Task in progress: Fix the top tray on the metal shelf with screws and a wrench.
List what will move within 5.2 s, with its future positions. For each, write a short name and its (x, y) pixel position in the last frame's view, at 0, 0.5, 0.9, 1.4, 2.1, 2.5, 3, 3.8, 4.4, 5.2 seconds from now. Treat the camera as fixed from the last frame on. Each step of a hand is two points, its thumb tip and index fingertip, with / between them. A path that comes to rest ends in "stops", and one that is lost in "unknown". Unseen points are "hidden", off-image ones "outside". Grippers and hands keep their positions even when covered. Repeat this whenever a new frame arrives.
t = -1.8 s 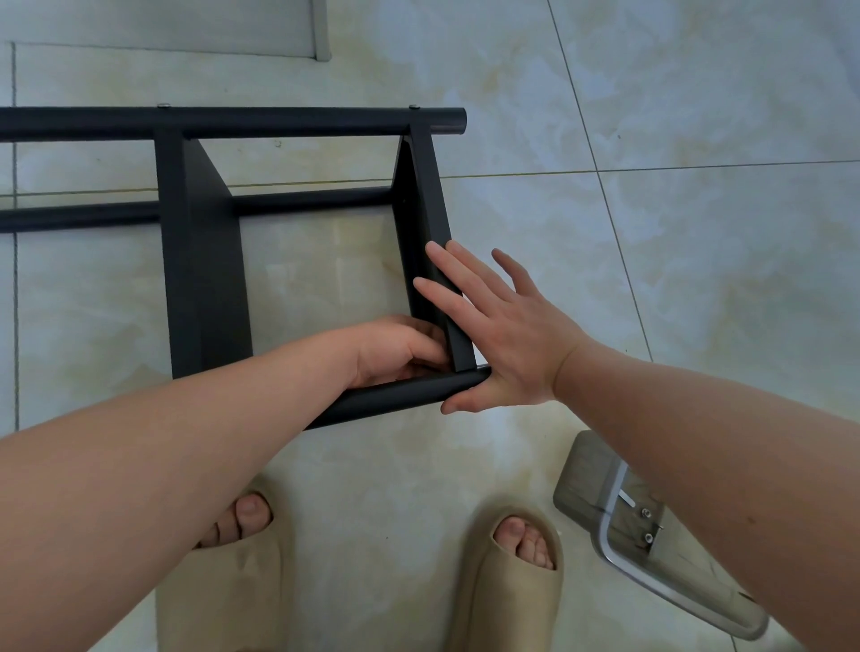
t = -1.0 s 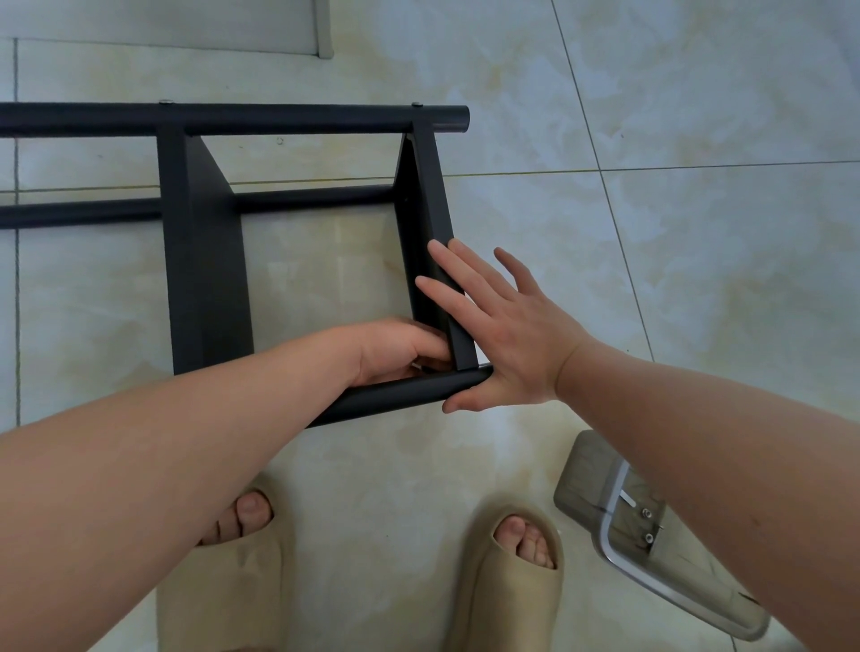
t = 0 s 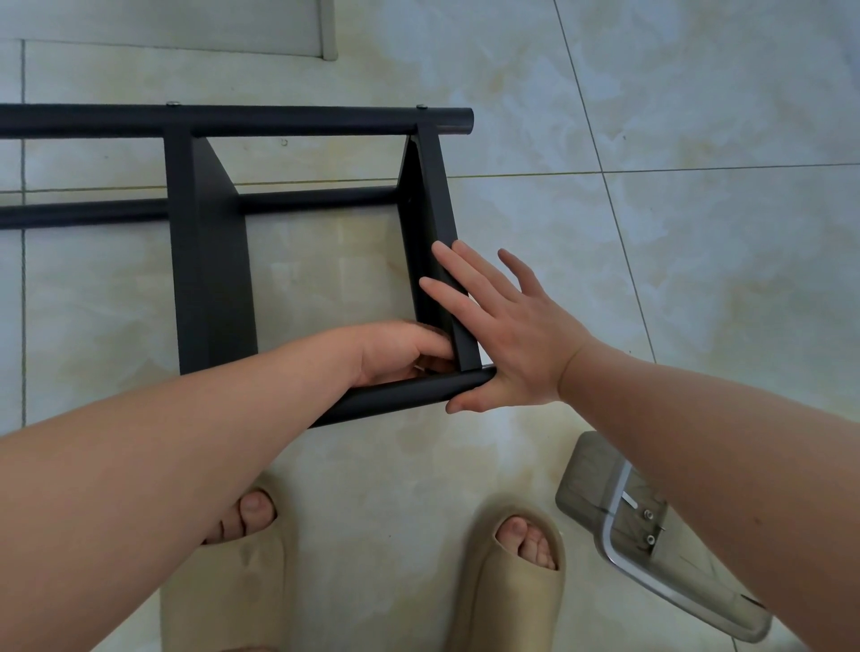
black metal shelf: (212, 253) (212, 253) (212, 253) (212, 253) (212, 253) (212, 253) (212, 253) (212, 253) (212, 253) (166, 276)
left hand: (463, 360)/(472, 368) (449, 363)/(467, 359) (450, 364)/(464, 362) (448, 366)/(463, 365) (454, 358)/(468, 360) (450, 365)/(465, 362) (452, 364)/(467, 363) (450, 365)/(464, 364) (449, 368)/(468, 367) (339, 430)/(316, 414)
right hand: (439, 399)/(432, 273) (439, 400)/(432, 274) (441, 401)/(432, 273) (439, 401)/(431, 273) (439, 400)/(432, 274) (439, 400)/(432, 274) (439, 400)/(430, 273) (439, 400)/(432, 274) (439, 401)/(432, 275) (446, 386)/(425, 297)

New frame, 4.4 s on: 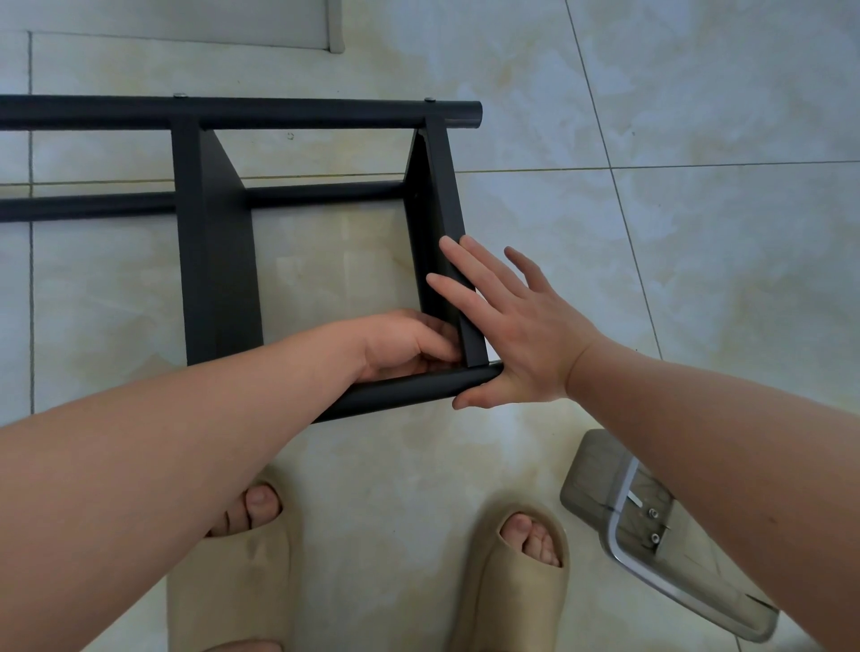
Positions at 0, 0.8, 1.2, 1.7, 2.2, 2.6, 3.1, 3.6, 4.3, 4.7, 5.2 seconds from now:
black metal shelf: (219, 246) (142, 284) (80, 430) (41, 574) outside (38, 387) stops
silver screw: hidden hidden hidden hidden hidden hidden (683, 500) (683, 500) (733, 490) (779, 482) (853, 582)
left hand: (455, 364)/(474, 364) (345, 425)/(323, 408) (351, 366)/(328, 294) (306, 355)/(275, 369) (280, 185)/(258, 186) (332, 260)/(300, 137) (853, 447)/(819, 349) (660, 563)/(656, 515) (610, 547)/(613, 533) (714, 544)/(701, 512) (484, 461)/(486, 383)
right hand: (446, 397)/(439, 270) (452, 382)/(433, 292) (505, 410)/(506, 244) (516, 509)/(554, 299) (450, 327)/(499, 153) (509, 378)/(549, 219) (792, 554)/(782, 437) (706, 534)/(688, 497) (684, 505)/(679, 500) (763, 488)/(775, 489) (815, 613)/(817, 624)

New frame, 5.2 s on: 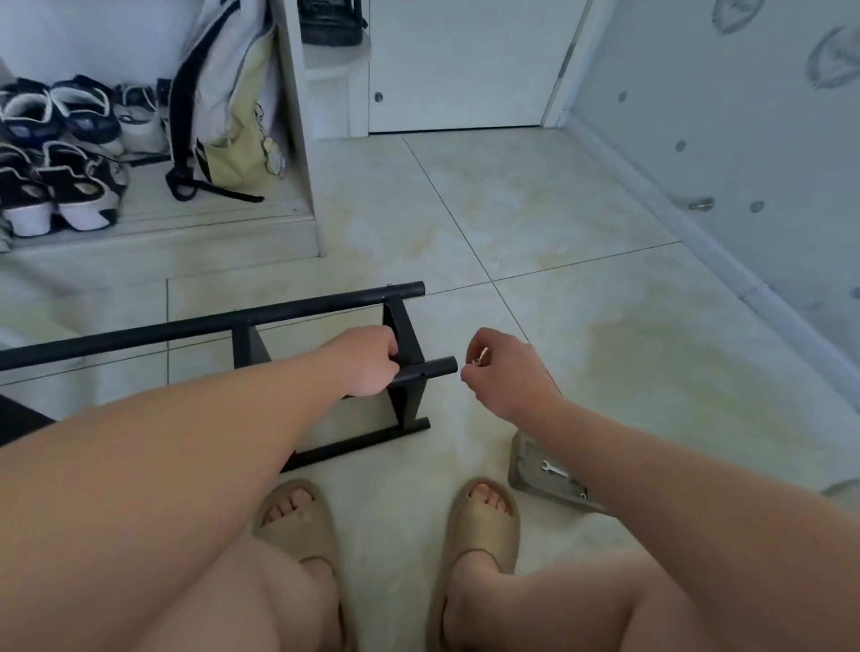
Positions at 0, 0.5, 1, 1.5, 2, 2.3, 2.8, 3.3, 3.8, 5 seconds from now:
silver screw: (480, 358) (433, 372) (430, 373) (426, 379) (423, 377) (423, 376) (419, 374) hidden hidden (422, 370)
left hand: (390, 362)/(393, 350) (409, 351)/(404, 376) (416, 348)/(407, 370) (414, 348)/(405, 367) (413, 348)/(404, 368) (413, 349)/(404, 368) (414, 346)/(405, 367) (414, 349)/(407, 371) (414, 347)/(408, 370) (410, 346)/(410, 363)
right hand: (474, 369)/(470, 367) (451, 371)/(439, 372) (448, 384)/(443, 381) (444, 388)/(435, 388) (438, 390)/(433, 389) (437, 383)/(430, 385) (431, 382)/(431, 379) (438, 380)/(429, 381) (430, 382)/(431, 381) (424, 367)/(439, 361)

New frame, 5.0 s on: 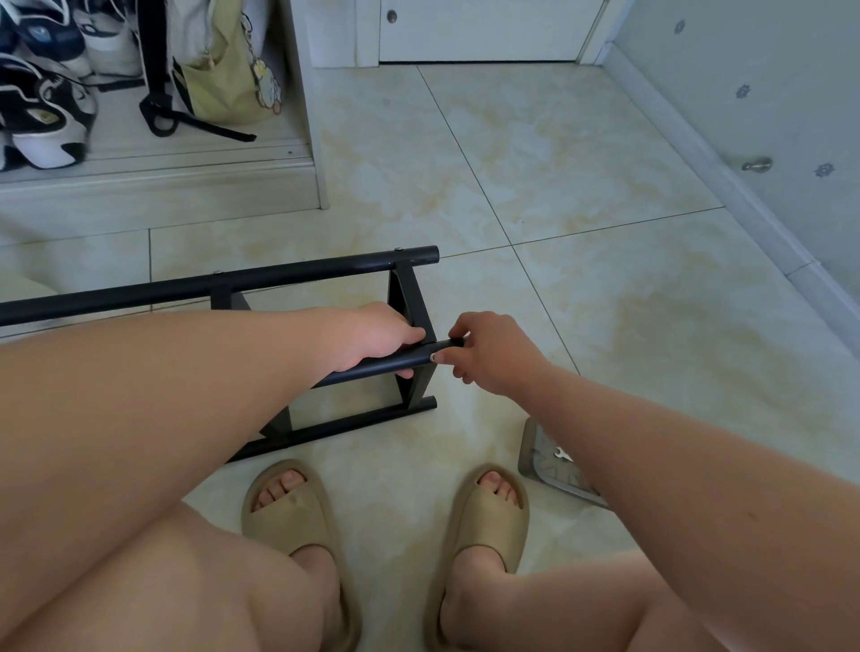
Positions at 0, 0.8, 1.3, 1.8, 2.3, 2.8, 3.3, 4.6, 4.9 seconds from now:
left hand: (422, 328)/(420, 347) (469, 308)/(473, 312) (559, 426)/(566, 416) (541, 473)/(541, 461) (533, 463)/(544, 454) (514, 355)/(503, 371) (401, 301)/(432, 330) (362, 386)/(384, 400) (366, 386)/(390, 402)
right hand: (437, 355)/(455, 347) (509, 383)/(513, 326) (621, 446)/(606, 402) (600, 469)/(594, 463) (598, 462)/(591, 460) (579, 347)/(581, 346) (418, 323)/(415, 328) (427, 397)/(405, 336) (426, 400)/(396, 283)

